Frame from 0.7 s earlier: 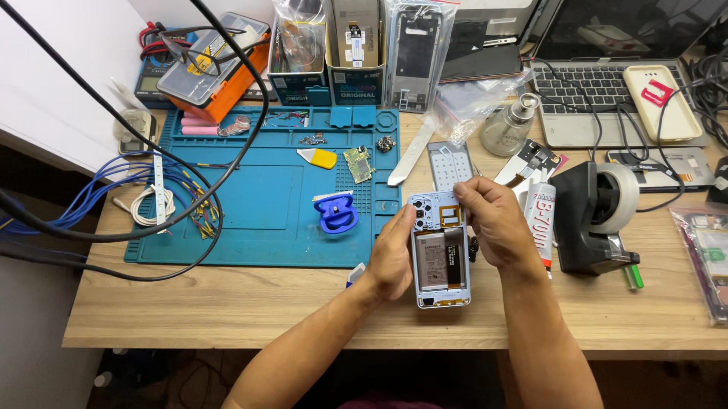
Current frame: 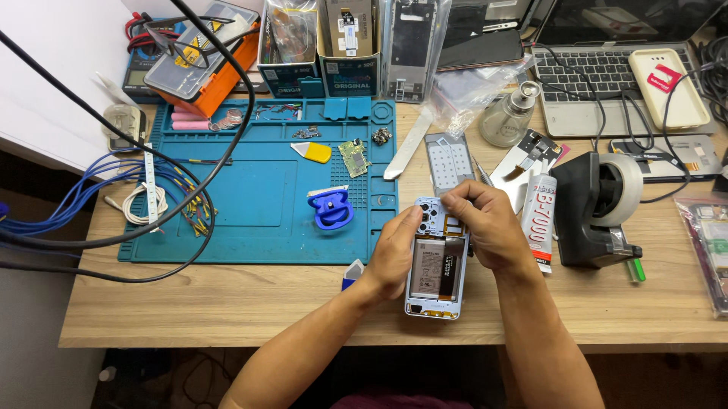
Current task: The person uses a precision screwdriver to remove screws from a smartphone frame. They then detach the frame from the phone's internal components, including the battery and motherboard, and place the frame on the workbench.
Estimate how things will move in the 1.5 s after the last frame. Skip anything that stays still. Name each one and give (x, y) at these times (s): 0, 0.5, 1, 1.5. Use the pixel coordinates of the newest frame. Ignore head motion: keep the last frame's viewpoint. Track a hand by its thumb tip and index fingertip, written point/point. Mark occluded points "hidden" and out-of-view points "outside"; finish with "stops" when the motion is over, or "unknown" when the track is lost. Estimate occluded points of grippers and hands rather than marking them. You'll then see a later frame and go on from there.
opened light blue smartphone: (438, 259) (427, 253) (415, 240) (404, 229)
left hand: (421, 212)/(451, 221) (411, 203)/(437, 217) (395, 194)/(425, 197) (376, 190)/(404, 181)
right hand: (445, 199)/(444, 210) (451, 197)/(446, 211) (442, 213)/(442, 230) (431, 222)/(434, 235)

